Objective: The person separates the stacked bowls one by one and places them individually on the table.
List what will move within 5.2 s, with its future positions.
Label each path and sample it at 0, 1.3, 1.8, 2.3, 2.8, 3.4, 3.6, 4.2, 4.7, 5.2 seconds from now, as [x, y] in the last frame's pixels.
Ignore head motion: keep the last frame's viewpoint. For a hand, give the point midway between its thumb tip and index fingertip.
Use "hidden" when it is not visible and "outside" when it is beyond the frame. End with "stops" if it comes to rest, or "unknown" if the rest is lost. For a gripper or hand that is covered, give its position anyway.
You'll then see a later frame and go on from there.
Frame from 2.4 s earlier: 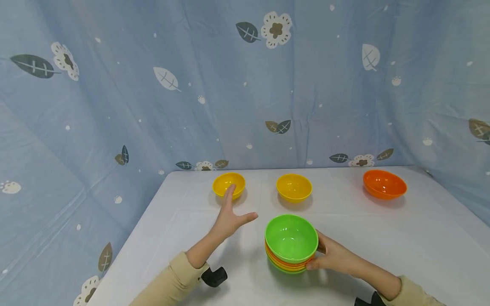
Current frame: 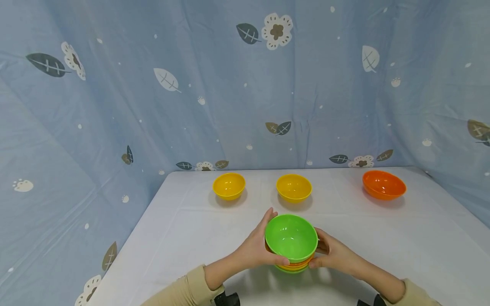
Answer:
green bowl: [292, 238] [291, 237] [291, 233] [287, 224] [275, 213] [250, 197] [241, 193] [215, 184] [203, 183] [194, 182]
left hand: [279, 234] [280, 233] [280, 230] [275, 221] [263, 210] [237, 196] [229, 193] [204, 184] [194, 183] [187, 181]

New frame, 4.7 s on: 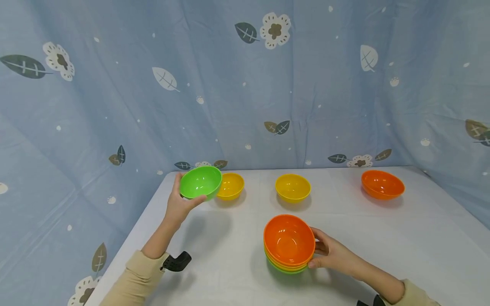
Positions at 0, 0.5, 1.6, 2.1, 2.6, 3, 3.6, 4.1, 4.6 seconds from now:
green bowl: [201, 184] [192, 183] [182, 182] stops
left hand: [192, 184] [185, 182] [171, 182] [173, 186] [173, 189] [173, 190] [172, 189] [171, 189] [176, 184]

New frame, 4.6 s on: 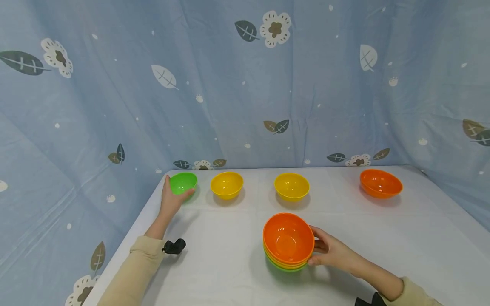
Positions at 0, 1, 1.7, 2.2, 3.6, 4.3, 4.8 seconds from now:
orange bowl: [289, 238] [289, 238] [289, 238] [289, 238] [314, 218] [353, 211] [383, 209]
left hand: [175, 183] [211, 192] [247, 215] unknown
right hand: [305, 243] [299, 237] [295, 238] [295, 240] [321, 221] [364, 213] [395, 214]

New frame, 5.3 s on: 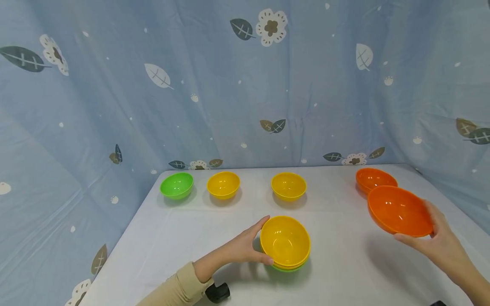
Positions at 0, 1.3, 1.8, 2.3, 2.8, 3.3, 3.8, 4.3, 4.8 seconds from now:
orange bowl: hidden [416, 224] [416, 230] [415, 232] stops

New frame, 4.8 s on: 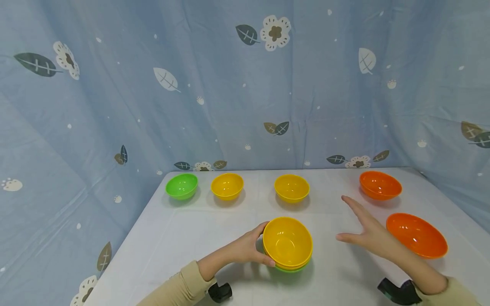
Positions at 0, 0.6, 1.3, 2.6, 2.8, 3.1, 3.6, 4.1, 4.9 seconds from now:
yellow bowl: [288, 241] [288, 241] [288, 241] [288, 242] [288, 241] [290, 238] [301, 226] [322, 217] [321, 221]
right hand: [338, 217] [318, 221] [299, 237] [291, 242] [291, 241] [294, 238] [306, 227] [327, 217] [327, 220]

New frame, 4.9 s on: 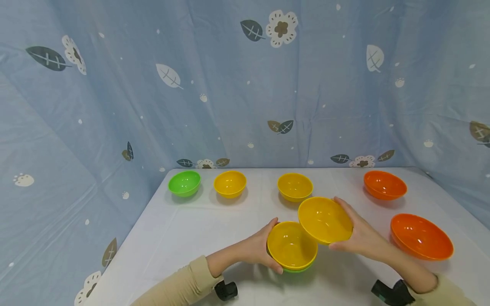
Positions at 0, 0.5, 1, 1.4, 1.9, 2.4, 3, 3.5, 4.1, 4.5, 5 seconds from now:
yellow bowl: [325, 221] [315, 223] [309, 225] [307, 225] [305, 226] [312, 223] [328, 222] [334, 223] [334, 225] [325, 231] [318, 237]
nested yellow and green bowls: [292, 247] [292, 247] [292, 247] [292, 247] [292, 247] [292, 247] [292, 247] [293, 248] [288, 247] [280, 247] hidden
left hand: [279, 243] [291, 227] [298, 221] [297, 223] [295, 225] [292, 223] [288, 251] [280, 263] [268, 265] [260, 265] unknown
right hand: [331, 221] [320, 223] [314, 225] [312, 225] [311, 226] [317, 223] [333, 221] [339, 223] [337, 224] [331, 229] [322, 236]

